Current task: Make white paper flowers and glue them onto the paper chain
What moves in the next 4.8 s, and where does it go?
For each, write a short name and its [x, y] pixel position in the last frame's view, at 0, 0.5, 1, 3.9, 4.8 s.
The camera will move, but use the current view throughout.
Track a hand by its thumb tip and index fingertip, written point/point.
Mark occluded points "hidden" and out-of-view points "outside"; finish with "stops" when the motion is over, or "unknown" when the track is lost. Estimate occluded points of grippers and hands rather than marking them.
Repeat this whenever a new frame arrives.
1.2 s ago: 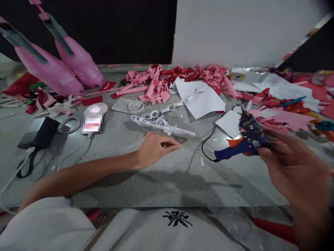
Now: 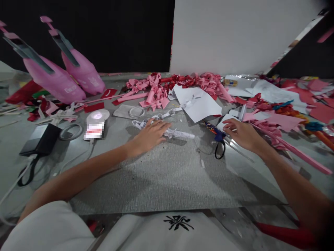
white paper chain with stem: [146, 123] [160, 124] [155, 134] [148, 124] hidden
large white paper sheet: [199, 104] [199, 104] [199, 104] [206, 99] [204, 99]
left hand: [166, 137]/[172, 125] [168, 136]/[172, 133] [173, 105]/[171, 105] [169, 102]/[168, 98] unknown
right hand: [222, 128]/[222, 126] [184, 139]/[179, 129] [185, 170]/[179, 158] [231, 110]/[227, 109] [229, 118]/[223, 115]

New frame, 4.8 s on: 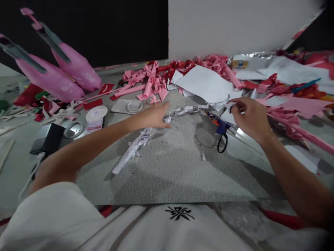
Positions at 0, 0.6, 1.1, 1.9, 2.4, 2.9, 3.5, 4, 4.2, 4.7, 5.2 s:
blue hot glue gun: [220, 124] [220, 124] [220, 124] [220, 124] [220, 124] [220, 124] [222, 123] [238, 119] [213, 118] [209, 126] [208, 131]
white paper chain with stem: hidden [148, 126] [144, 121] [151, 137] [158, 128] [154, 126] [161, 122] [160, 123] [148, 129] stops
white paper flower: [230, 107] [228, 114] [195, 144] [220, 97] [182, 126] [181, 149] [181, 149] [181, 149] [181, 149] [181, 149] [177, 140]
right hand: [234, 107]/[227, 104] [228, 110]/[224, 108] [197, 142]/[190, 141] [216, 93]/[216, 92] [185, 128]/[182, 126] unknown

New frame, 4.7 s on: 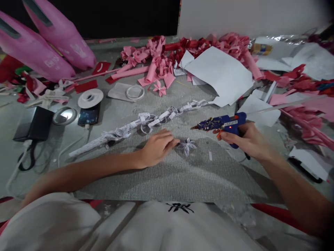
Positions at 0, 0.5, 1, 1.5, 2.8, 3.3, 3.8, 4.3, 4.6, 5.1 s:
blue hot glue gun: [224, 124] [223, 130] [213, 133] [212, 133] [212, 142] stops
white paper flower: [187, 146] [184, 136] [182, 135] [183, 136] [180, 134] stops
left hand: [179, 141]/[173, 147] [181, 144]/[180, 139] [181, 141]/[179, 136] [181, 142]/[179, 136] [181, 141]/[179, 136] [181, 141]/[179, 136] [181, 141]/[179, 137] [180, 140]/[178, 135] stops
right hand: [218, 133]/[219, 137] [221, 142]/[216, 142] [211, 142]/[210, 150] [211, 143]/[216, 155] [208, 151]/[214, 160] [207, 152]/[214, 160] [206, 153]/[212, 158] [207, 152]/[209, 155] [207, 151]/[208, 153] [207, 151]/[211, 159]

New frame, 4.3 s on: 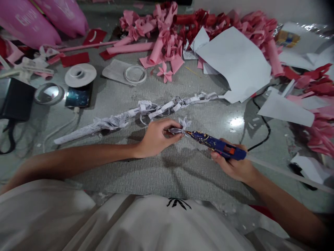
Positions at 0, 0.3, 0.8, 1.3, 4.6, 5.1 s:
blue hot glue gun: [218, 145] [221, 144] [220, 144] [216, 142] [213, 141] [213, 140]
left hand: [183, 136]/[182, 131] [183, 135]/[182, 128] [183, 135]/[182, 129] [172, 125]/[173, 125] unknown
right hand: [211, 152]/[212, 155] [212, 151]/[211, 152] [212, 151]/[214, 159] [210, 149]/[211, 155] [208, 148]/[204, 149] [208, 147]/[207, 151]

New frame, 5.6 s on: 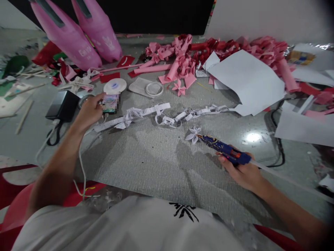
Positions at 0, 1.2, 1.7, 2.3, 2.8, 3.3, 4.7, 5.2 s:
blue hot glue gun: [225, 149] [226, 150] [226, 150] [225, 149] [226, 150] [226, 150] [234, 137] [230, 136]
right hand: [219, 156]/[218, 160] [218, 156]/[218, 161] [218, 155]/[219, 161] [218, 156]/[219, 162] [218, 155]/[219, 162] [218, 156]/[219, 162] [225, 143]/[220, 148] [221, 142]/[218, 146]

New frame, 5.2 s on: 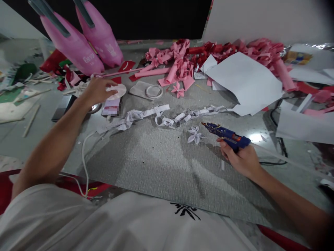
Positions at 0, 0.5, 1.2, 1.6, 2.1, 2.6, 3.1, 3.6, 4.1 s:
blue hot glue gun: [228, 136] [228, 136] [228, 140] [230, 145] [237, 152] [239, 152] [239, 151] [238, 151] [233, 149]
left hand: [118, 91]/[116, 86] [117, 91]/[115, 88] [199, 145]/[194, 126] [195, 138]/[194, 130] [198, 140]/[197, 130] [198, 140]/[197, 129] [198, 140]/[198, 130] [199, 140]/[197, 130] [199, 138]/[195, 126]
right hand: [220, 142]/[217, 146] [220, 142]/[217, 144] [222, 148]/[221, 154] [223, 152]/[221, 157] [226, 160]/[226, 166] [228, 159]/[229, 171] [226, 159]/[230, 170] [226, 160]/[226, 164] [223, 158]/[222, 163]

